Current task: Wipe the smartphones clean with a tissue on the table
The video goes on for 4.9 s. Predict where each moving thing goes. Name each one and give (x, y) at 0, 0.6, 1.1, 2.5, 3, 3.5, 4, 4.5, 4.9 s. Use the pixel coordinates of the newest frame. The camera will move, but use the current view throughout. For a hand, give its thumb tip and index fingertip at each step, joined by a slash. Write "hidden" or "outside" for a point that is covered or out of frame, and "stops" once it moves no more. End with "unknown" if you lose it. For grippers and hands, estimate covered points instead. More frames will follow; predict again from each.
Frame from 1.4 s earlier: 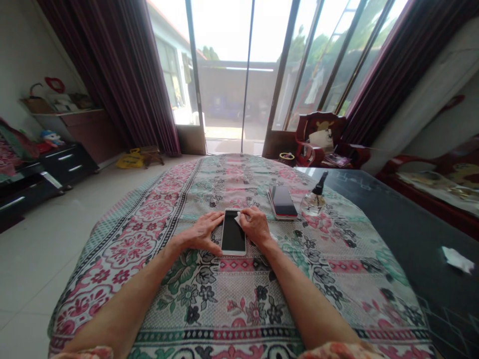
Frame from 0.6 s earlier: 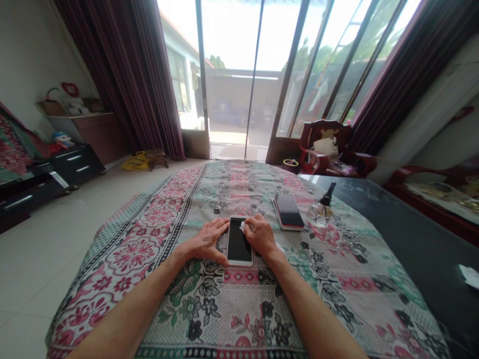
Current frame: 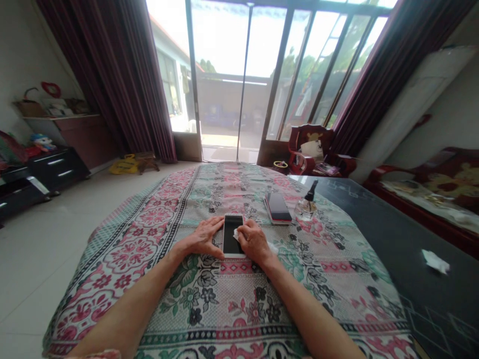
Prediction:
white tissue: (237, 234) (236, 220) (232, 235) (227, 218) (226, 240) (227, 218) (225, 228) (224, 245) (225, 238)
left hand: (223, 259)/(228, 220) (223, 260)/(227, 221) (224, 259)/(227, 221) (222, 259)/(224, 219) (222, 258)/(224, 219) (222, 258)/(224, 219) (223, 257)/(224, 219) (222, 257)/(225, 220) (220, 248)/(225, 222)
right hand: (240, 232)/(236, 234) (238, 216)/(235, 220) (233, 231)/(230, 234) (228, 215)/(228, 220) (225, 237)/(227, 243) (227, 214)/(228, 219) (225, 226)/(226, 231) (224, 241)/(226, 247) (227, 237)/(226, 241)

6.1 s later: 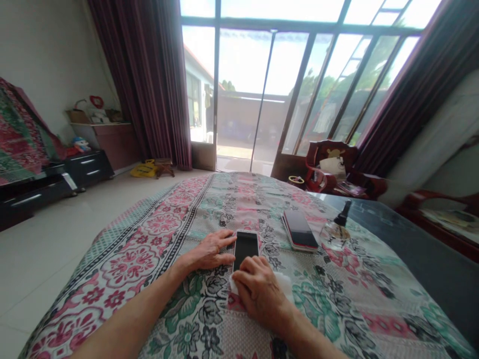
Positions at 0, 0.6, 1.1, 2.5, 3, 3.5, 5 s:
white tissue: (234, 284) (251, 273) (232, 276) (249, 265) (240, 269) (251, 240) (238, 252)
right hand: (236, 280)/(237, 288) (256, 270)/(253, 276) (236, 273)/(238, 282) (253, 260)/(249, 265) (244, 268)/(245, 279) (253, 239)/(250, 244) (240, 250)/(243, 259)

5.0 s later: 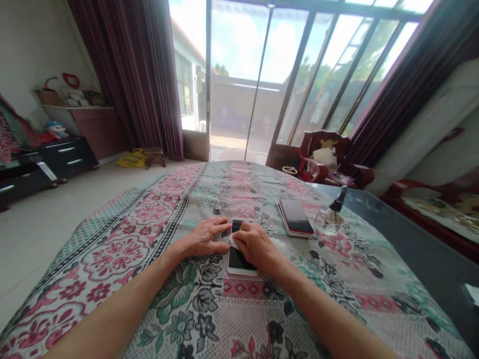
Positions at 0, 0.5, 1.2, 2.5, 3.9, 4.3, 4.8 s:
white tissue: (234, 240) (241, 224) (240, 225) (238, 227) (239, 230) (235, 240) (238, 237)
left hand: (228, 248)/(234, 227) (227, 241)/(234, 228) (226, 230)/(234, 227) stops
right hand: (236, 238)/(238, 247) (242, 222)/(243, 229) (242, 224)/(243, 231) (240, 228)/(240, 234) (242, 230)/(239, 234) (237, 236)/(235, 241) (240, 233)/(238, 239)

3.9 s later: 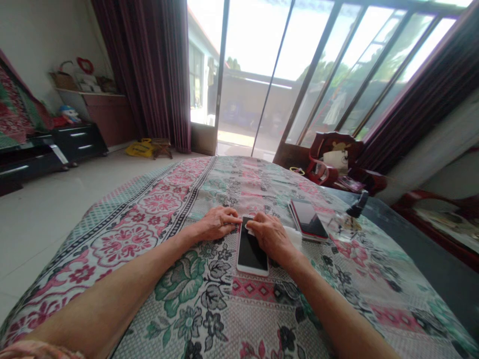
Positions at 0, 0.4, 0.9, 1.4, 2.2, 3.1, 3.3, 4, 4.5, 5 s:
white tissue: (249, 227) (245, 238) (248, 234) (246, 222) (249, 218) (262, 228) (262, 235) (308, 272) (265, 237) (268, 250)
right hand: (252, 228)/(248, 232) (247, 233)/(244, 238) (251, 230)/(248, 236) (249, 222)/(245, 227) (251, 216)/(249, 221) (265, 228)/(260, 232) (267, 238)/(259, 239) (256, 271)/(253, 272) (269, 241)/(261, 241) (272, 247)/(265, 249)

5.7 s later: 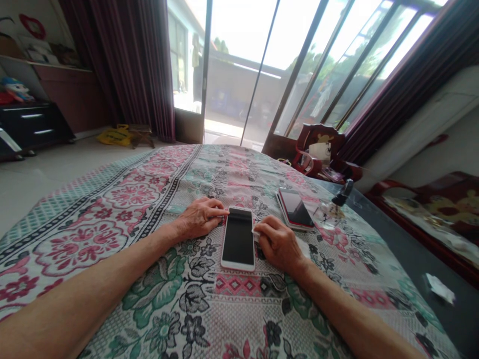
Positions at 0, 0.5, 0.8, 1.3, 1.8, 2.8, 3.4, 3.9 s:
white tissue: (256, 234) (255, 231) (255, 233) (257, 237) (245, 231) (236, 215) (233, 212) (238, 211)
left hand: (221, 218)/(230, 216) (220, 218)/(230, 216) (221, 218)/(231, 216) (221, 218)/(231, 216) (221, 219)/(230, 216) (222, 219)/(230, 217) (221, 218)/(228, 217) (233, 232)/(229, 220)
right hand: (262, 233)/(254, 233) (259, 232)/(251, 232) (260, 233)/(251, 234) (260, 234)/(251, 234) (251, 232)/(245, 233) (236, 216)/(238, 225) (235, 212)/(233, 218) (243, 210)/(239, 212)

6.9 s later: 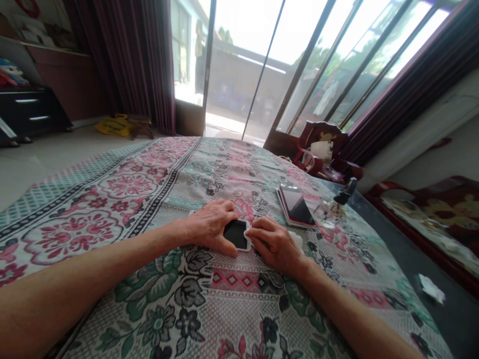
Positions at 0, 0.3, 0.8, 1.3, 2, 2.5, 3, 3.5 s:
white tissue: (247, 234) (246, 228) (243, 242) (240, 244) (248, 230) stops
right hand: (252, 237)/(244, 236) (251, 232)/(243, 230) (246, 241)/(240, 245) (245, 246)/(236, 248) (252, 234)/(243, 233) (253, 233)/(245, 230) (253, 236)/(247, 234) (251, 237)/(248, 234)

